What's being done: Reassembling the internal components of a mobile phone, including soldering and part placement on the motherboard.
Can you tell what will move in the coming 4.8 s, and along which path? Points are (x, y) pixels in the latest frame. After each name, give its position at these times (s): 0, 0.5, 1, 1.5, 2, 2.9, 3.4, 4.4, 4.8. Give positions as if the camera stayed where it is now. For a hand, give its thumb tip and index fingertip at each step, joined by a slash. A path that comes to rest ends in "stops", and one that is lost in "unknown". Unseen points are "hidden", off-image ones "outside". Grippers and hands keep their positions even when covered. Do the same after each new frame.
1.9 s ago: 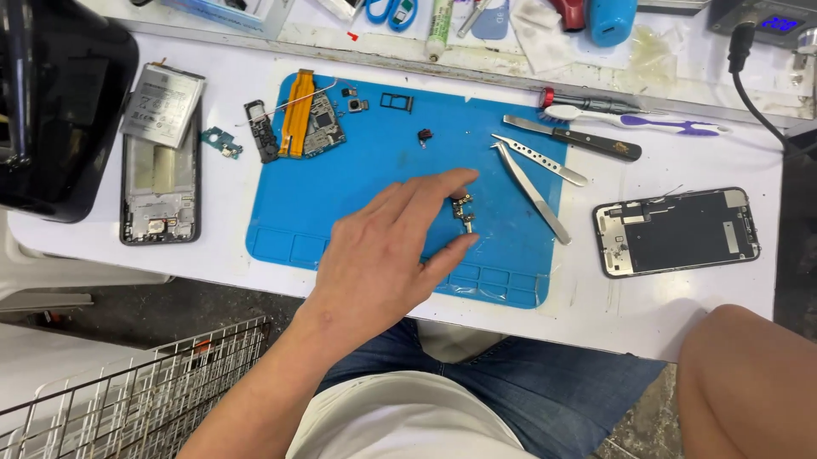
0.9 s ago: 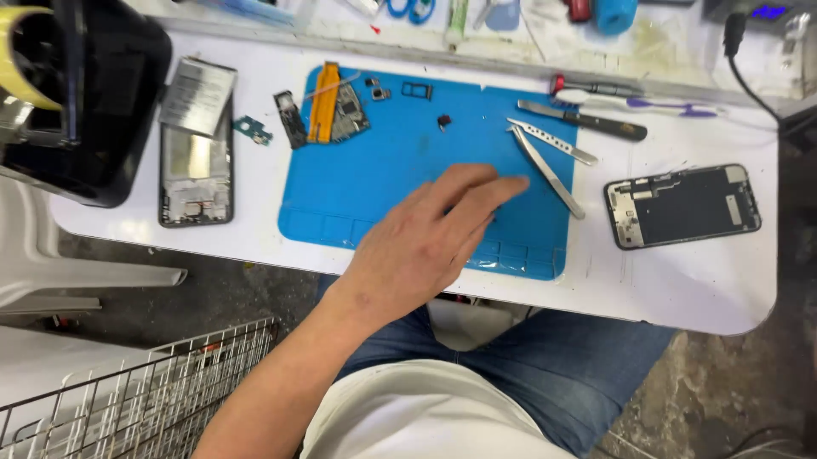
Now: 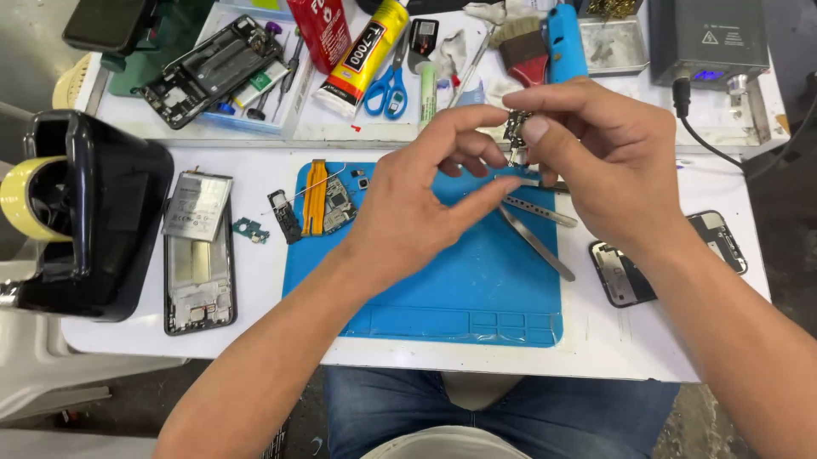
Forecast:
small black and gold circuit board: (516, 133) (509, 130) (511, 126) (509, 126) (501, 125) (502, 123) (496, 141) stops
left hand: (510, 184)/(503, 117) (498, 171)/(500, 110) (494, 168)/(505, 110) (493, 165)/(506, 110) (475, 156)/(501, 109) (469, 145)/(479, 118) stops
right hand: (531, 123)/(516, 99) (530, 130)/(517, 103) (539, 124)/(523, 98) (535, 128)/(521, 100) (529, 132)/(518, 96) (521, 138)/(522, 103) (529, 124)/(526, 141) stops

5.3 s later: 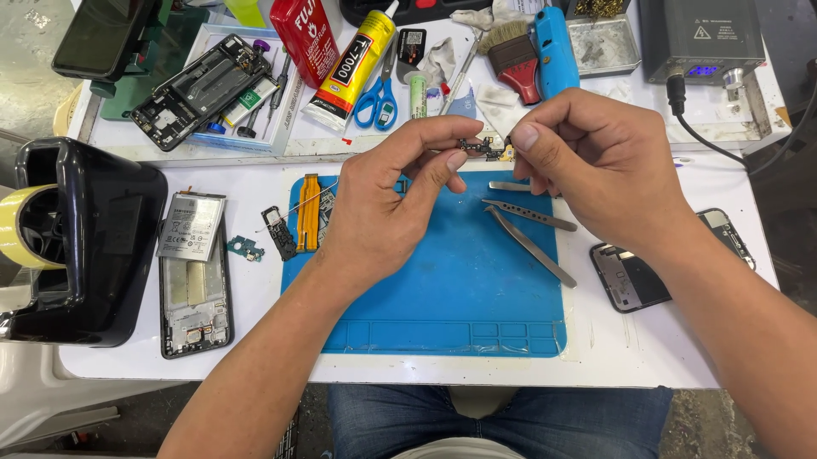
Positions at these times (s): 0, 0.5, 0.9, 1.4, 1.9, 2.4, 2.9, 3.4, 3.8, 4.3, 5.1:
small black and gold circuit board: (484, 148) (483, 148) (478, 151) (447, 145) (423, 124) (436, 222) (432, 243) stops
curved metal tweezers: (532, 247) (532, 247) (532, 247) (532, 247) (516, 200) (502, 195) (504, 199) (507, 204) (506, 214) stops
left hand: (455, 155)/(476, 126) (455, 155)/(476, 128) (454, 152)/(476, 124) (452, 150)/(458, 105) (431, 142)/(426, 98) (431, 225)/(441, 226) (427, 244)/(430, 253) (435, 242)/(437, 242) (440, 232)/(454, 217) (443, 229)/(444, 234) (427, 242)/(424, 242)
right hand: (521, 134)/(516, 146) (519, 135)/(515, 147) (512, 149)/(503, 149) (504, 216)/(537, 223) (508, 216)/(501, 188) (498, 205)/(490, 189) (502, 209)/(492, 195) (507, 215)/(496, 198) (509, 226)/(496, 211) (513, 224)/(498, 210) (506, 228)/(503, 214)

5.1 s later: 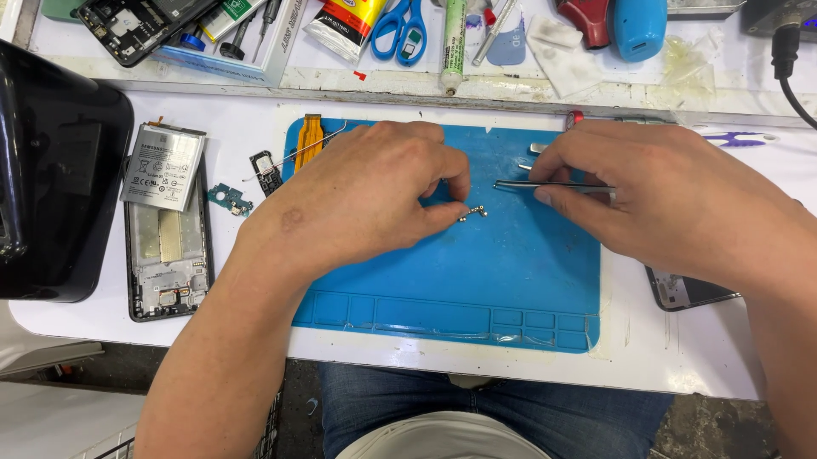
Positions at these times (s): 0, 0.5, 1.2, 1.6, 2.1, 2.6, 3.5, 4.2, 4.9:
small black and gold circuit board: (472, 212) (462, 229) (455, 231) (455, 232) (457, 224) (458, 226) (459, 229) (462, 224) (468, 227)
curved metal tweezers: (557, 187) (547, 200) (530, 216) (532, 217) (534, 215) (532, 219) (532, 226) (536, 224) (526, 215)
left hand: (456, 210)/(451, 210) (463, 225)/(437, 228) (446, 222)/(433, 228) (447, 225)/(434, 229) (457, 252)/(439, 225) (453, 250)/(442, 226) (445, 265)/(440, 226) (468, 261)/(441, 227) (453, 247)/(442, 227)
right hand: (551, 200)/(547, 183) (543, 210)/(537, 196) (531, 228)/(526, 219) (534, 225)/(529, 219) (531, 228)/(529, 223) (530, 231)/(529, 227) (529, 236)/(530, 235) (533, 236)/(535, 232) (529, 230)/(520, 222)

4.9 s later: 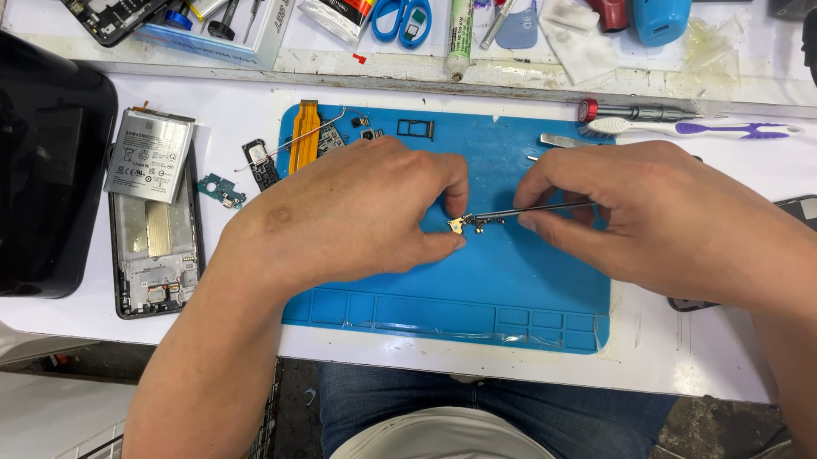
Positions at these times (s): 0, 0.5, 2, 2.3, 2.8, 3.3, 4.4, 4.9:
curved metal tweezers: (534, 210) (530, 209) (532, 208) (539, 205) (544, 216) (540, 201) (536, 206) (548, 177)
left hand: (457, 243)/(445, 222) (456, 244)/(444, 225) (456, 242)/(446, 222) (458, 242)/(448, 224) (464, 242)/(449, 225) (460, 241)/(452, 224) (458, 239)/(455, 221) (463, 210)/(469, 197)
right hand: (537, 226)/(527, 217) (534, 223)/(520, 215) (538, 223)/(519, 208) (537, 220)/(525, 209) (544, 227)/(538, 221) (545, 210)/(533, 198) (544, 217)/(526, 206) (552, 186)/(544, 166)

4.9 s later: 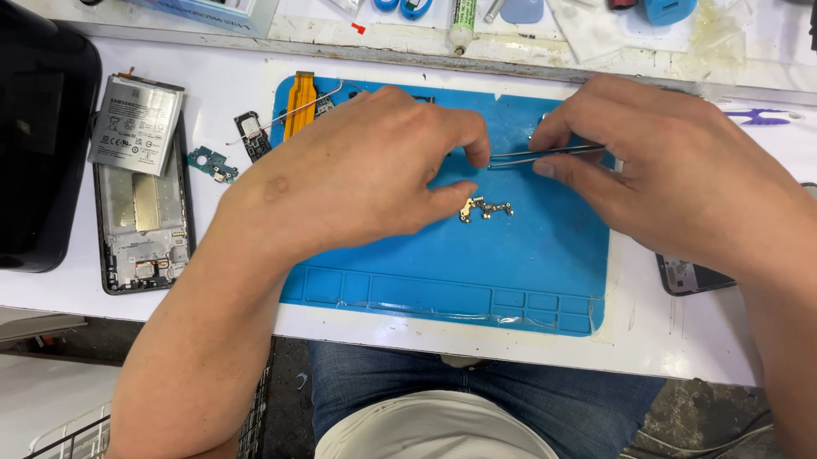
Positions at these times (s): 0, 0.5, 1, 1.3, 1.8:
small black and gold circuit board: (484, 209) (484, 209) (487, 209) (489, 207) (512, 222)
curved metal tweezers: (549, 156) (557, 155) (554, 141) (544, 148) (579, 181)
left hand: (461, 187)/(467, 175) (480, 154)/(476, 140) (457, 213)/(489, 200) (466, 224)/(488, 203) (502, 248)/(494, 221)
right hand: (552, 166)/(545, 145) (567, 163)/(554, 143) (546, 148)/(556, 132) (541, 158)/(550, 143) (655, 85)/(668, 89)

